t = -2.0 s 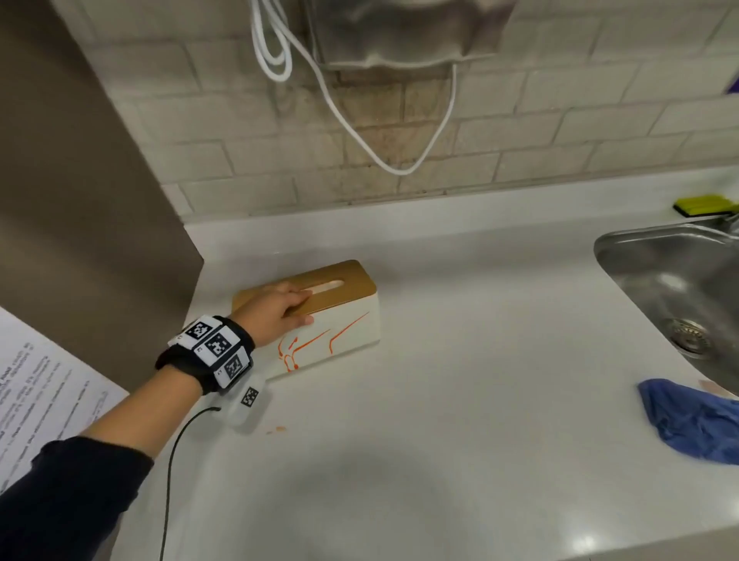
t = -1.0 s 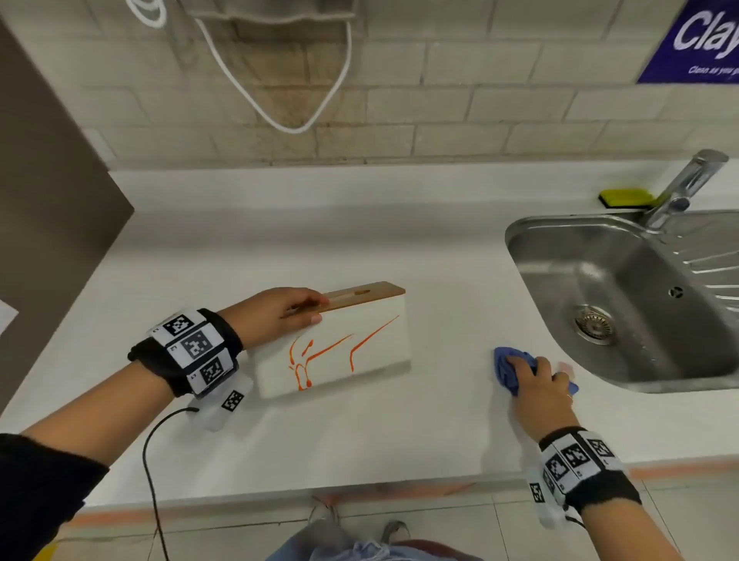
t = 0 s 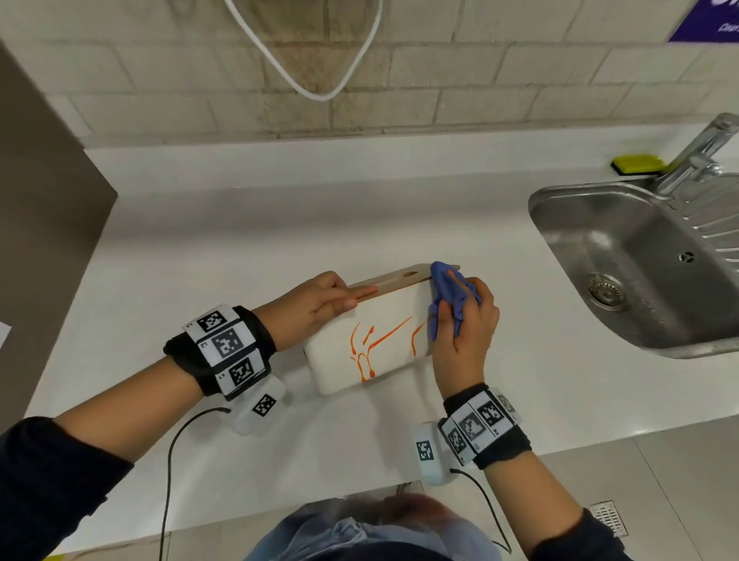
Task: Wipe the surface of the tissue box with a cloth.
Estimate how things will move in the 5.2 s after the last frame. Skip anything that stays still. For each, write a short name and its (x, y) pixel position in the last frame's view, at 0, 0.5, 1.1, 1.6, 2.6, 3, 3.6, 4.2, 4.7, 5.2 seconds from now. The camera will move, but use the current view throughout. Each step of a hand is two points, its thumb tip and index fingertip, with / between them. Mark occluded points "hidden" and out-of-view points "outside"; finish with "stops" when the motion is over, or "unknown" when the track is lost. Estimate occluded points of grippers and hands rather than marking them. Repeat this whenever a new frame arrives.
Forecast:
white tissue box with wooden lid: (375, 329) (388, 317) (385, 324) (387, 326) (370, 330) (374, 321) (301, 298) (306, 274) (311, 286) (356, 327)
blue cloth: (448, 295) (367, 337) (433, 337) (467, 337) (514, 340) (523, 313) (323, 245) (318, 317) (369, 306) (450, 278)
left hand: (362, 294)/(375, 281) (359, 294)/(364, 265) (364, 310)/(376, 282) (360, 316)/(376, 284) (446, 394)/(424, 333) (413, 327)/(408, 283) (277, 248)/(302, 227) (270, 240)/(301, 224) (278, 243)/(309, 228) (338, 335)/(350, 269)
right hand: (440, 299)/(444, 278) (350, 348)/(336, 324) (398, 365)/(411, 363) (451, 343)/(456, 344) (525, 312)/(503, 307) (513, 297)/(521, 286) (318, 266)/(314, 235) (285, 347)/(299, 344) (352, 342)/(389, 321) (421, 303)/(445, 287)

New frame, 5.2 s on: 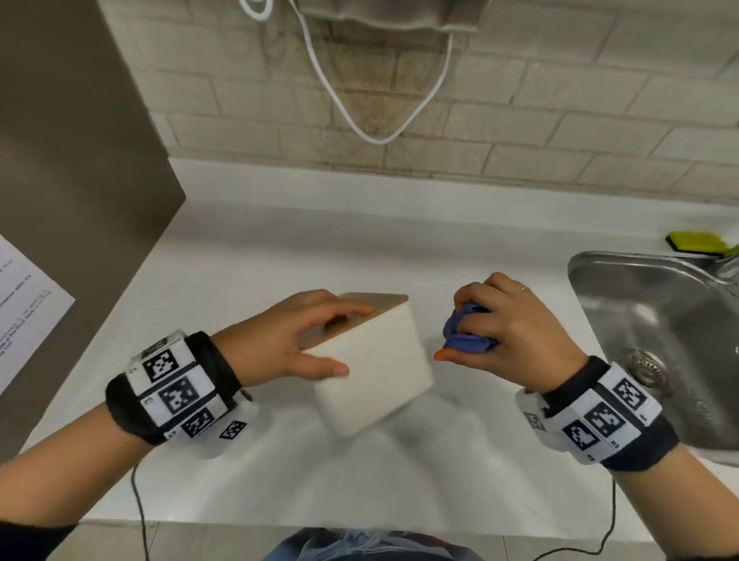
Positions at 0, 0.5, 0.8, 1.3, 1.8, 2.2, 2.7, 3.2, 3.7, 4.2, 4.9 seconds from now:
white tissue box with wooden lid: (367, 361) (309, 334) (303, 332) (330, 377) (303, 349) (299, 346) (329, 352) (326, 337) (330, 342) (342, 342) (348, 348)
blue cloth: (468, 330) (449, 371) (436, 373) (420, 353) (462, 388) (456, 385) (361, 314) (330, 348) (390, 371) (457, 374) (439, 391)
left hand: (348, 366)/(371, 305) (296, 397)/(319, 342) (346, 386)/(324, 345) (276, 390)/(297, 343) (236, 351)/(276, 317) (364, 389)/(358, 347) (302, 306)/(328, 293) (293, 294)/(319, 283) (295, 297)/(323, 288) (299, 305)/(325, 290) (305, 311)/(330, 296)
right hand: (435, 349)/(462, 337) (417, 381)/(444, 381) (408, 382)/(426, 385) (391, 361)/(406, 360) (434, 391)/(442, 396) (432, 391)/(439, 392) (338, 330)/(344, 299) (322, 355)/(314, 356) (372, 375)/(377, 381) (480, 363)/(429, 344) (446, 378)/(432, 367)

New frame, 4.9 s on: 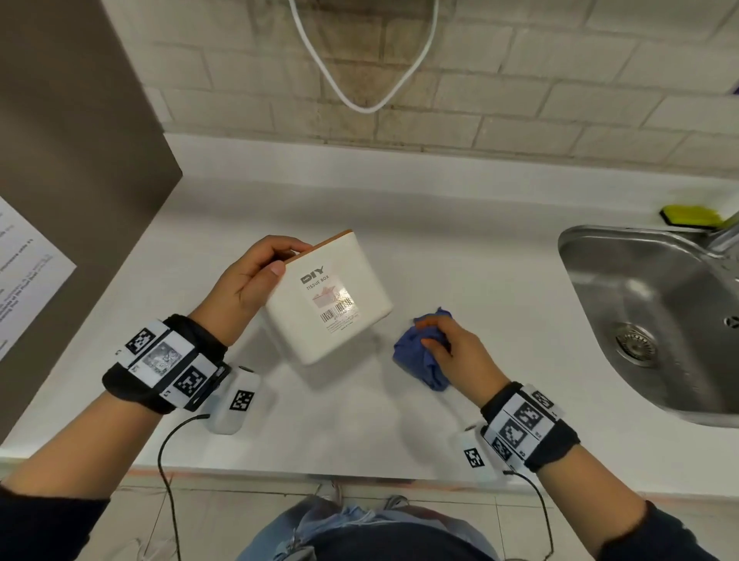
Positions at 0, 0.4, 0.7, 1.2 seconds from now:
blue cloth: (421, 350) (423, 348) (412, 344) (426, 255)
right hand: (429, 338)/(416, 328) (453, 316)/(438, 315) (413, 363)/(409, 325) (450, 234)/(443, 250)

